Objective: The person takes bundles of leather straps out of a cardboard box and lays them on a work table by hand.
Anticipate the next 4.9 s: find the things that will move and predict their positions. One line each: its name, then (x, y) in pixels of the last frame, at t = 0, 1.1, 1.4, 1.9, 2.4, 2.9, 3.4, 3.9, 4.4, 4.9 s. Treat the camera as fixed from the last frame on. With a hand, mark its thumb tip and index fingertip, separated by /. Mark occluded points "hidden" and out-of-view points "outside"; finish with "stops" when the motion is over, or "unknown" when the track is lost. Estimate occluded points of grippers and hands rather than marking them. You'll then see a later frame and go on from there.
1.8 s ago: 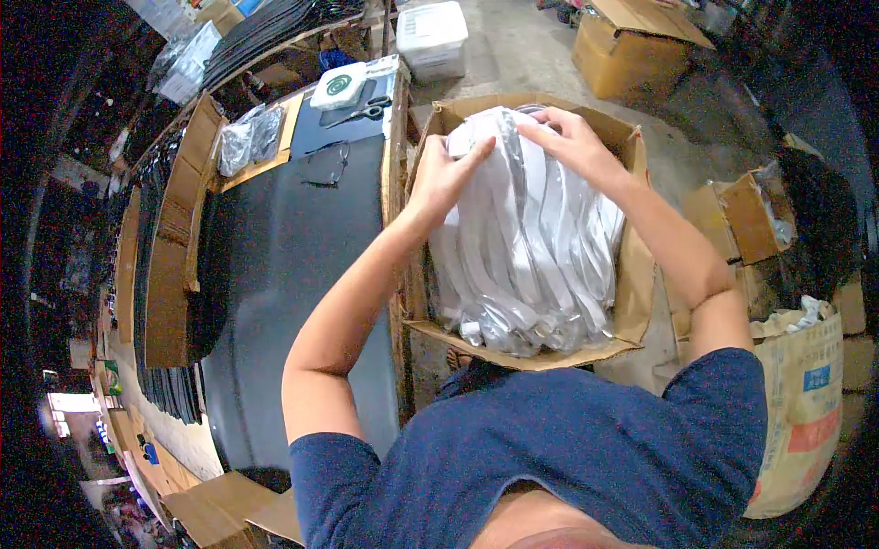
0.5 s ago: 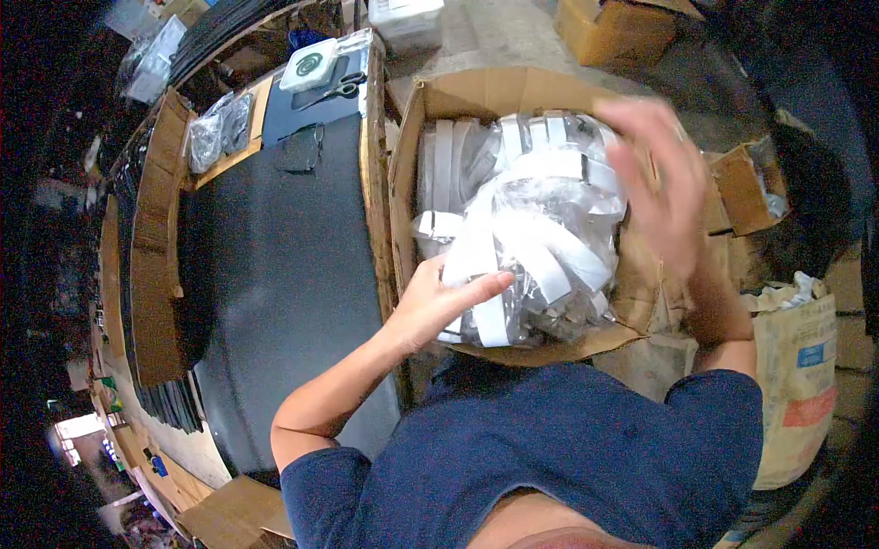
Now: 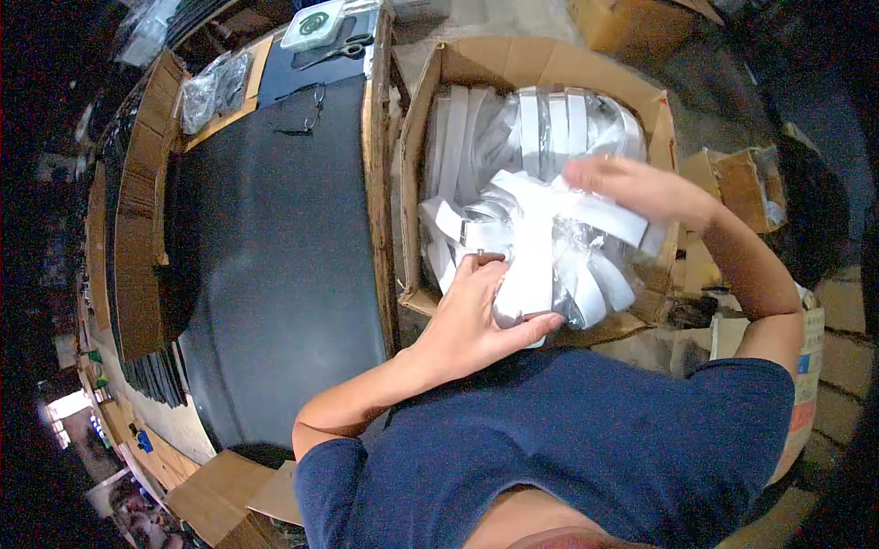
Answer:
bundle of plastic-wrapped white straps: (543, 254) (527, 264) (529, 265) (513, 258) (503, 258) (527, 185) (427, 91) (231, 100) (183, 149) (156, 185)
left hand: (547, 325)/(533, 275) (527, 201)/(505, 249) (534, 215)/(520, 244) (547, 241)/(525, 226) (528, 223)/(532, 213) (555, 35)/(567, 58) unknown
right hand: (572, 183)/(581, 179) (575, 254)/(572, 217) (577, 258)/(572, 214) (577, 318)/(580, 242) (566, 310)/(569, 237) (722, 199)/(718, 153) (719, 190)/(695, 162) (671, 184)/(654, 161) unknown

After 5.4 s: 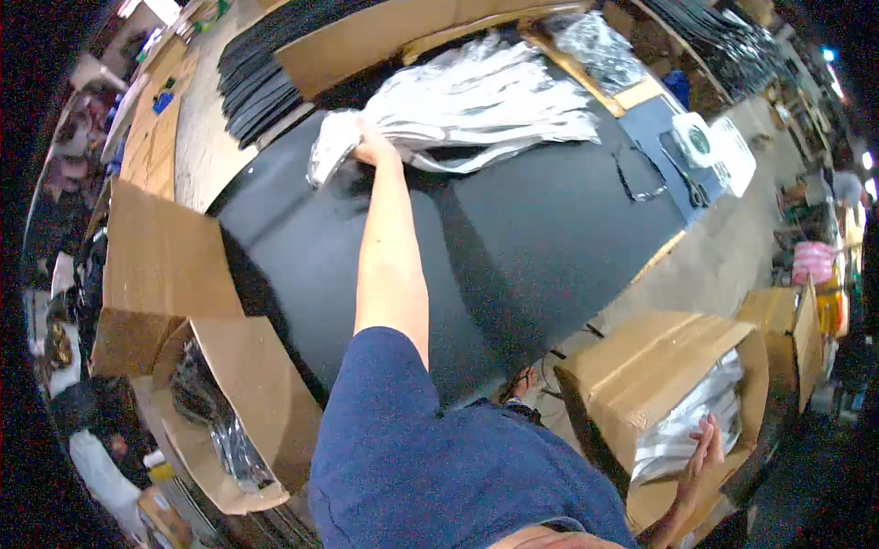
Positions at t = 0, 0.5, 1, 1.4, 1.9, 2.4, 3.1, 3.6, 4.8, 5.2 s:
bundle of plastic-wrapped white straps: (460, 107) (442, 115) (555, 171) stops
bundle of plastic-wrapped white straps: hidden hidden (677, 427) (677, 427) (677, 427) (674, 427) (677, 432) (690, 432) (647, 437) (646, 441)
left hand: (357, 115)/(348, 126) (352, 165)/(329, 187) (575, 237)/(573, 222) (746, 423)/(741, 410) (747, 369)/(745, 359) (734, 388)/(747, 369) (752, 392)/(755, 376) (740, 406)/(730, 390) (699, 436)/(674, 398) (688, 443)/(674, 424)
right hand: (711, 428)/(711, 416) (699, 421)/(704, 410) (721, 454)/(727, 445) (742, 480)/(750, 472) (740, 435)/(743, 436) (731, 415)/(730, 420) (734, 422)/(725, 423) (719, 438)/(726, 416) (683, 482)/(694, 461) (691, 482)/(684, 465)

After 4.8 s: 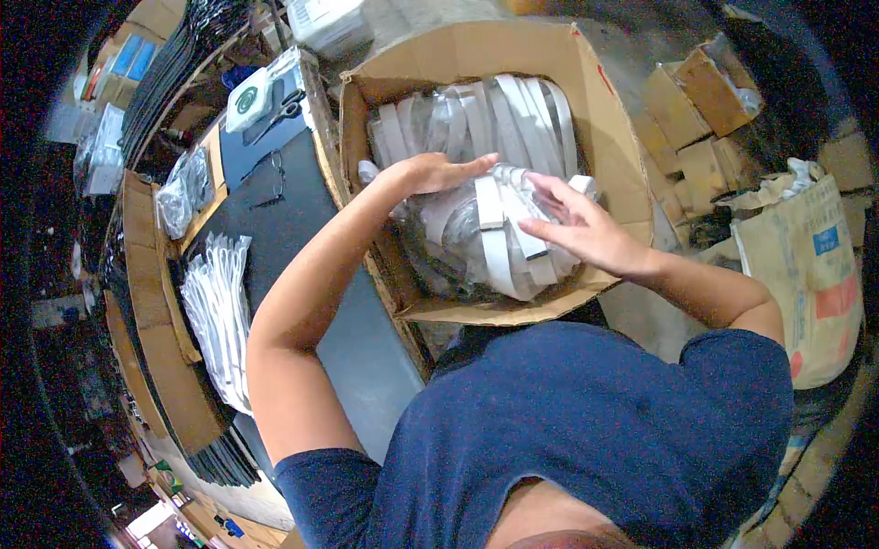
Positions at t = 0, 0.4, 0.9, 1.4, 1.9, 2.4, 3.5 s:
bundle of plastic-wrapped white straps: (494, 226) (497, 230) (501, 241) (506, 222) (529, 215) (497, 208) (288, 221)
left hand: (492, 160)/(446, 186) (490, 187)/(458, 209) (505, 231)/(476, 235) (503, 271)/(484, 205) (544, 290)/(515, 226) (520, 247)/(507, 175) (239, 254)/(239, 192)
right hand: (527, 224)/(522, 178) (547, 196)/(532, 190) (546, 219)/(526, 222) (534, 240)/(529, 204) (535, 202)/(512, 179) (508, 250)/(490, 202) (617, 166)/(622, 146)

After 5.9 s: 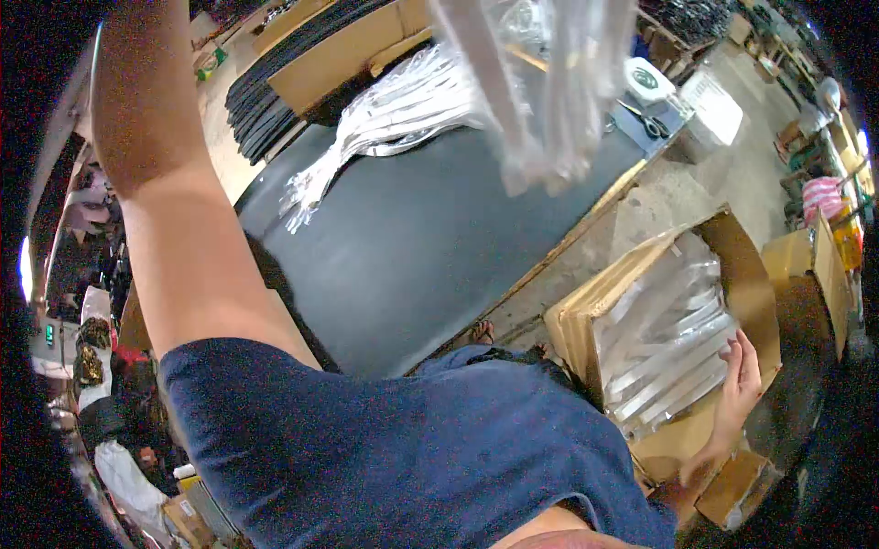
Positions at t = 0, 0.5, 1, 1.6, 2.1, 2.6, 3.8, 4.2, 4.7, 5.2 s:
bundle of plastic-wrapped white straps: hidden hidden (454, 9) (380, 93) (401, 92) stops

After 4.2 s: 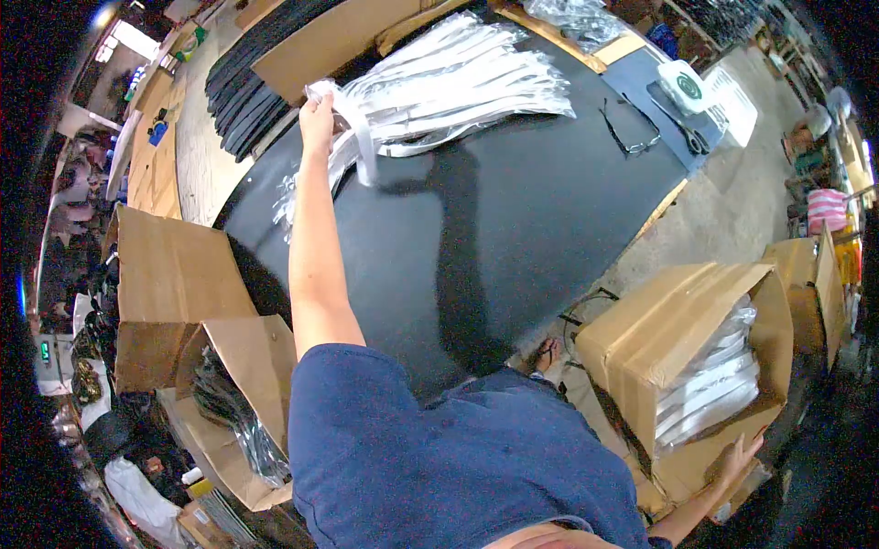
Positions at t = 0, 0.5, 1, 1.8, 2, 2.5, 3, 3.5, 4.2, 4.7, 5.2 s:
small bundle of plastic-wrapped white straps: hidden hidden hidden (704, 402) (704, 402) (707, 401) (734, 413) (819, 449) (813, 268) (255, 91) (374, 163)
left hand: (331, 93)/(334, 100) (414, 95)/(424, 94) (435, 104)/(435, 105) (758, 387)/(755, 361) (759, 389)/(751, 361) (736, 397)/(750, 362) (752, 417)/(756, 388) unknown
right hand: (745, 436)/(762, 432) (743, 434)/(760, 429) (741, 433)/(757, 430) (747, 435)/(758, 433) (747, 435)/(758, 434) (747, 437)/(758, 435) (752, 436)/(763, 433) (798, 457)/(805, 436) (769, 399)/(754, 319) outside (474, 88)/(465, 79)

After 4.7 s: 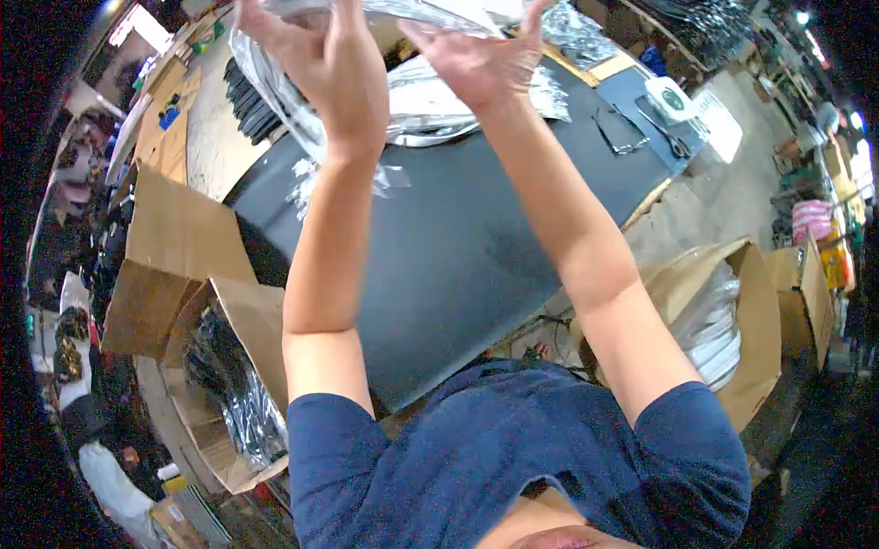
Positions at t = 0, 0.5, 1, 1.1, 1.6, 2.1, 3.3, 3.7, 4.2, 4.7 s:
small bundle of plastic-wrapped white straps: (385, 16) (402, 136) (431, 162) (425, 164) (435, 157) (487, 167) stops
thin bundle of plastic-wrapped white straps: hidden hidden hidden hidden hidden (713, 318) (689, 316) (696, 319) (707, 329) (711, 329)
left hand: outside (390, 187)/(381, 148) (420, 218)/(406, 192) (412, 215)/(399, 194) (401, 204)/(397, 195) (403, 201)/(388, 201) (707, 319)/(718, 305) (709, 317)/(715, 312) unknown
right hand: outside (491, 82)/(484, 75) (534, 105)/(526, 106) (530, 109)/(523, 113) (547, 151)/(568, 159) (720, 238)/(716, 216) (704, 290)/(705, 285) (710, 283)/(706, 285) (729, 312)/(722, 303) (726, 314)/(727, 301)

